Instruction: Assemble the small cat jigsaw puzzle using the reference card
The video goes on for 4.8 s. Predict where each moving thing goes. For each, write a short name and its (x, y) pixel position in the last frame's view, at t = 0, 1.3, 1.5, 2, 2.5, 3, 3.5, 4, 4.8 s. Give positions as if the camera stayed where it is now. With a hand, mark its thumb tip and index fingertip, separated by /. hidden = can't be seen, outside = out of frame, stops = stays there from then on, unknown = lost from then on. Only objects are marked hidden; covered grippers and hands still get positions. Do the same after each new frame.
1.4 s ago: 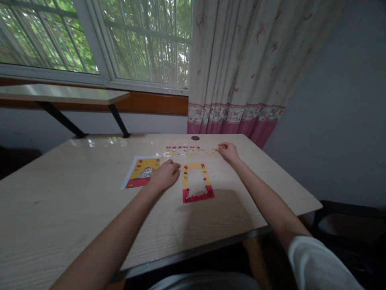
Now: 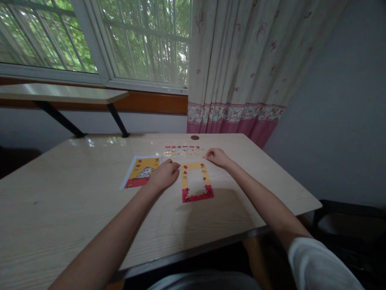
yellow jigsaw piece: (204, 157) (191, 166) (191, 169) stops
yellow jigsaw piece: (214, 150) (214, 150) (214, 150) (214, 150) (214, 150) (214, 150) (214, 150) (214, 150) (204, 157)
left hand: (179, 169)/(179, 167) (181, 164)/(183, 166) (178, 169)/(181, 169) (179, 171)/(185, 171) (184, 173)/(186, 174) (185, 173)/(186, 174) (183, 172)/(187, 173) (175, 168)/(182, 167) (178, 167)/(185, 167)
right hand: (206, 158)/(206, 157) (193, 165)/(193, 165) (192, 169)/(192, 169) (193, 170)/(193, 170) (193, 172)/(192, 172) (194, 172)/(191, 172) (191, 172)/(190, 171) (218, 152)/(217, 149) (205, 158)/(205, 155)

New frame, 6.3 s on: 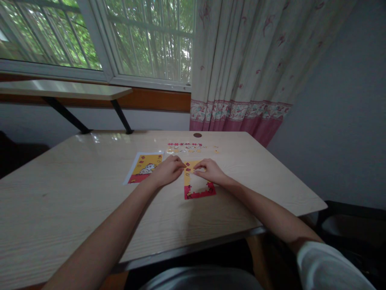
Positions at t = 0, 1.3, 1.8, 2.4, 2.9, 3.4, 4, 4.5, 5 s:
right hand: (194, 172)/(194, 169) (207, 171)/(205, 162) (208, 173)/(206, 163) (207, 173)/(204, 163) (208, 173)/(204, 163) (221, 155)/(220, 150) (216, 155)/(216, 154) (214, 153)/(214, 153) (213, 152)/(212, 151)

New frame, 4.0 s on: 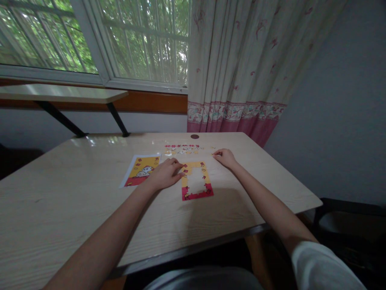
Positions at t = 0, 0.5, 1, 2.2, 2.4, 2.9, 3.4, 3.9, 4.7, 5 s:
yellow jigsaw piece: (213, 154) (211, 154) (210, 153) (204, 150) (205, 150) (205, 151) (206, 150) (206, 150) hidden hidden
left hand: (184, 173)/(184, 167) (183, 173)/(183, 167) (183, 173)/(184, 167) (184, 173)/(184, 167) (184, 172)/(185, 167) (185, 173)/(185, 168) (168, 159)/(166, 155) (168, 159)/(166, 154) (175, 163)/(173, 158) (180, 166)/(179, 161)
right hand: (214, 156)/(214, 155) (212, 154)/(212, 154) (211, 153)/(210, 152) (206, 151)/(203, 151) (206, 151)/(203, 151) (208, 151)/(206, 151) (209, 152)/(206, 153) (210, 152)/(208, 152) (191, 152)/(190, 150) (190, 155)/(191, 153)

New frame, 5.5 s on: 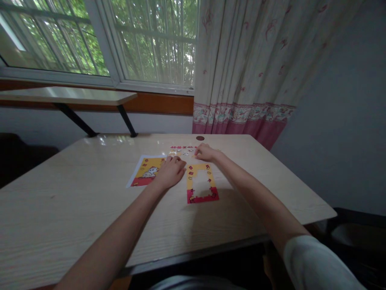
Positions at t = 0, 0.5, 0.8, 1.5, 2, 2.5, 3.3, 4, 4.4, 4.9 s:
yellow jigsaw piece: (196, 156) (194, 160) (199, 169) (199, 166) (199, 173) (197, 178) stops
left hand: (185, 168)/(185, 165) (187, 166)/(188, 164) (195, 169)/(196, 170) (193, 166)/(196, 168) (186, 166)/(187, 165) (191, 173)/(188, 169) (191, 175)/(188, 168) (191, 175)/(187, 166) unknown
right hand: (196, 158)/(196, 156) (197, 162)/(194, 160) (201, 173)/(198, 171) (204, 168)/(203, 166) (201, 172)/(202, 172) (199, 178)/(199, 178) (200, 180)/(198, 179) (210, 177)/(207, 166) stops

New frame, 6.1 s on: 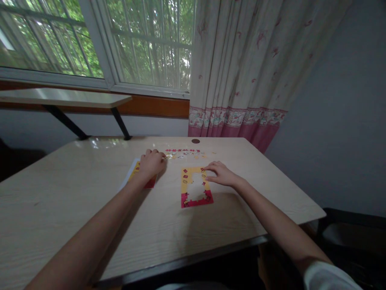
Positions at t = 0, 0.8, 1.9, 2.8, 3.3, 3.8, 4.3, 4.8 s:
yellow jigsaw piece: (168, 157) (173, 158) (181, 164) (194, 167) (195, 169) (194, 175) stops
left hand: (164, 159)/(165, 158) (174, 159)/(174, 159) (178, 162)/(179, 164) (193, 168)/(194, 166) (184, 169)/(188, 169) (185, 176)/(194, 175) (190, 179)/(196, 179) (190, 180)/(196, 179)
right hand: (205, 180)/(202, 170) (205, 180)/(203, 170) (205, 176)/(203, 169) (196, 171)/(196, 167) (197, 172)/(198, 169) (197, 176)/(197, 174) stops

